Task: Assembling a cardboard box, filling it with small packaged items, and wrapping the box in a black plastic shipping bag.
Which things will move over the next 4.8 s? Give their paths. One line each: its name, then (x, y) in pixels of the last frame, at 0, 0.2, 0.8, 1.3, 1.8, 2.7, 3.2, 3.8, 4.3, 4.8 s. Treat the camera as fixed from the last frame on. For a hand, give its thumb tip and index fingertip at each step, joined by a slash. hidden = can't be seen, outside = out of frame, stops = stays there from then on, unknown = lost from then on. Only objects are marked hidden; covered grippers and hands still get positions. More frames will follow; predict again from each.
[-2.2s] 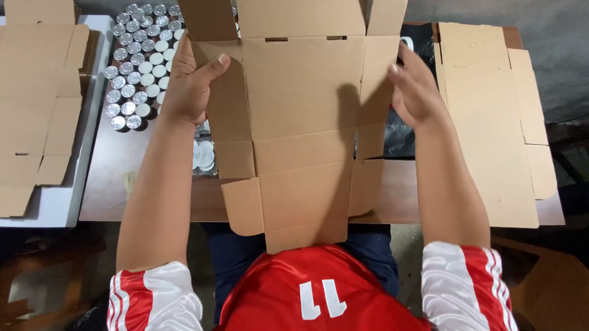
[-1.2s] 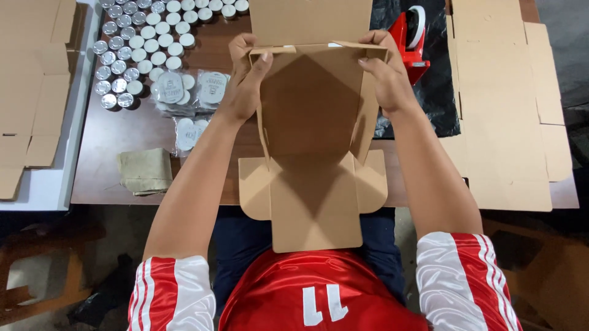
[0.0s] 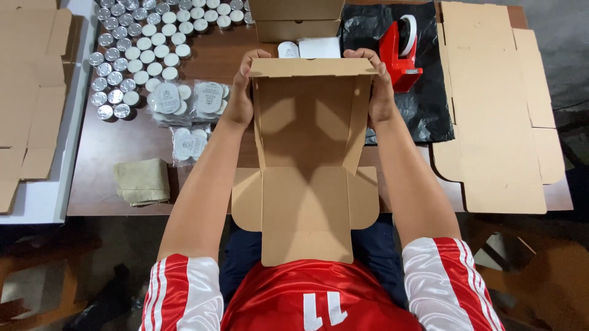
brown cardboard mailer box: (308, 152) (306, 153) (306, 155) (304, 175) (306, 180) (324, 156) (355, 140) (349, 146) (342, 136) (342, 136)
clear packet of tealight candles: (190, 144) (190, 144) (190, 144) (190, 144) (190, 144) (190, 144) (190, 144) (190, 144) (190, 144) (206, 132)
left hand: (247, 65)/(267, 60) (252, 71)/(267, 57) (261, 73)/(269, 63) (267, 100)/(276, 99) (268, 105)/(273, 104) (244, 92)/(257, 90) (250, 134)/(242, 109) (269, 162)/(259, 141) (225, 157)/(195, 132) (214, 156)/(196, 133)
right hand: (381, 66)/(356, 56) (374, 70)/(355, 55) (354, 75)/(344, 63) (349, 99)/(348, 101) (331, 99)/(330, 88) (422, 183)/(426, 168) (469, 174)/(481, 145) (430, 118)/(448, 80) (326, 161)/(320, 143) (340, 159)/(336, 138)

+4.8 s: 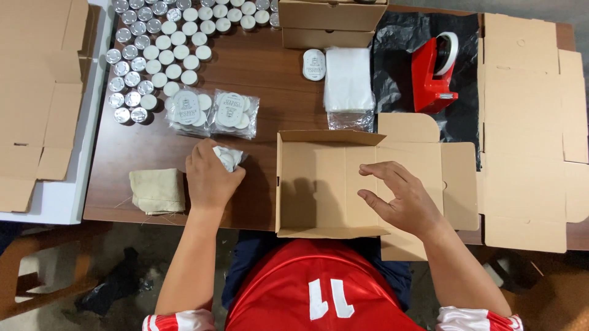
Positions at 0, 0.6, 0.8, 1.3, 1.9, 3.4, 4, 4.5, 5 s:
clear packet of tealight candles: (227, 158) (336, 159) (319, 154) (306, 162) (305, 157) hidden (305, 154) stops
stack of clear tealight packets: (234, 113) (234, 113) (234, 113) (234, 113) (234, 113) (341, 154) (326, 201) (309, 195) (305, 197)
left hand: (231, 170)/(214, 147) (329, 182)/(342, 138) (318, 177)/(295, 130) (284, 164)/(272, 142) (276, 159)/(267, 142) (324, 174)/(342, 136) (316, 217)/(336, 169) (300, 197)/(287, 168) (288, 188)/(288, 169)
right hand: (362, 192)/(360, 171) (322, 164)/(319, 147) (329, 154)/(326, 146) (320, 181)/(333, 146) (318, 180)/(327, 151) (368, 155)/(374, 135) (353, 179)/(352, 152) (318, 218)/(317, 179) (316, 217)/(316, 206)

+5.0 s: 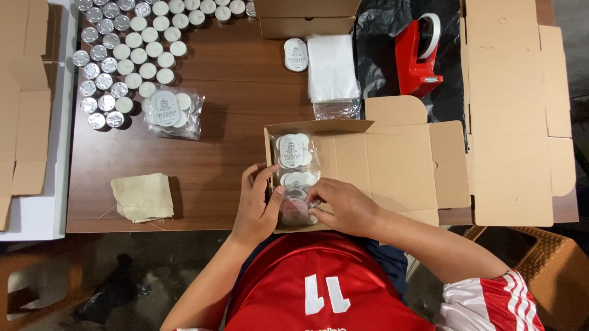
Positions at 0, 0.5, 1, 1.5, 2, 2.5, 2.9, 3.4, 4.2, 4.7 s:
stack of clear tealight packets: (173, 113) (173, 113) (173, 113) (181, 109) (256, 108) (305, 159) (294, 150) (302, 151) stops
left hand: (279, 187)/(278, 167) (286, 193)/(280, 171) (208, 112)/(158, 80) (191, 120)/(161, 87) (265, 135)/(259, 73) (295, 173)/(319, 147) (281, 182)/(287, 117) (282, 193)/(286, 134) (295, 175)/(299, 139) (297, 174)/(300, 139)
right hand: (310, 213)/(309, 202) (310, 215)/(306, 187) (338, 186)/(338, 156) (350, 165)/(359, 138) (351, 164)/(362, 135) (348, 169)/(356, 140) (304, 176)/(301, 129) (322, 169)/(315, 128) (323, 168)/(320, 142) (330, 162)/(327, 137)

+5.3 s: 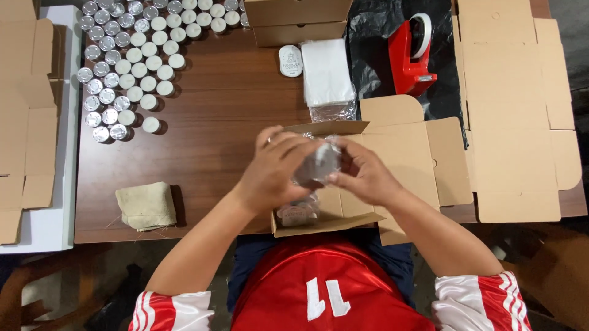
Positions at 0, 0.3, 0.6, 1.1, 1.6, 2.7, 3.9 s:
stack of clear tealight packets: (297, 212) (297, 212) (297, 212) (297, 212) (294, 197) stops
stack of clear tealight packets: (315, 164) (293, 154) (288, 154) stops
left hand: (321, 187)/(323, 144) (306, 177)/(291, 135) (293, 175)/(274, 143) (283, 178)/(274, 153) (286, 215)/(278, 204) (291, 231)/(283, 218) (291, 222)/(288, 214)
right hand: (329, 174)/(328, 145) (349, 182)/(348, 157) (346, 184)/(351, 174) (339, 183)/(349, 176) (311, 216)/(307, 196) (304, 191)/(313, 181) (328, 171)/(333, 137)

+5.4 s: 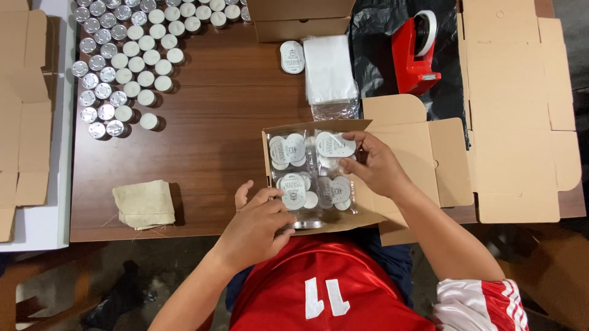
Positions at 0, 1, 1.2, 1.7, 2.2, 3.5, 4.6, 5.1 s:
left hand: (292, 230)/(290, 225) (303, 234)/(297, 215) (303, 235)/(299, 213) (312, 237)/(299, 213) (321, 252)/(317, 214) (302, 239)/(293, 208) (319, 217)/(317, 184) (326, 206)/(323, 175)
right hand: (339, 163)/(343, 137) (338, 206)/(333, 176) (337, 203)/(335, 178) (333, 185)/(320, 181) (338, 164)/(342, 150) (319, 198)/(310, 186) (324, 179)/(318, 143) (355, 140)/(367, 109)

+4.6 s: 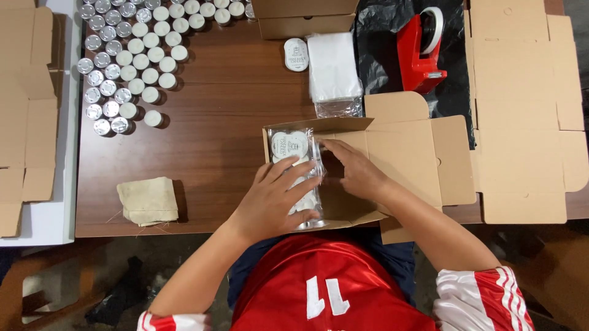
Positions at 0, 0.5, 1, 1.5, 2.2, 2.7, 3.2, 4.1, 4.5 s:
left hand: (321, 215)/(319, 182) (328, 204)/(326, 173) (326, 151)/(341, 122) (344, 156)/(341, 136) (320, 170)/(346, 135) (332, 167)/(342, 136) (336, 162)/(341, 138) (334, 156)/(341, 140) (331, 155)/(340, 139)
right hand: (326, 178)/(320, 142) (357, 139)/(371, 108) (347, 167)/(346, 145) (345, 199)/(347, 159) (345, 162)/(354, 164) (375, 216)/(370, 193) (379, 193)/(373, 185) (408, 192)/(415, 185) (424, 226)/(437, 228)

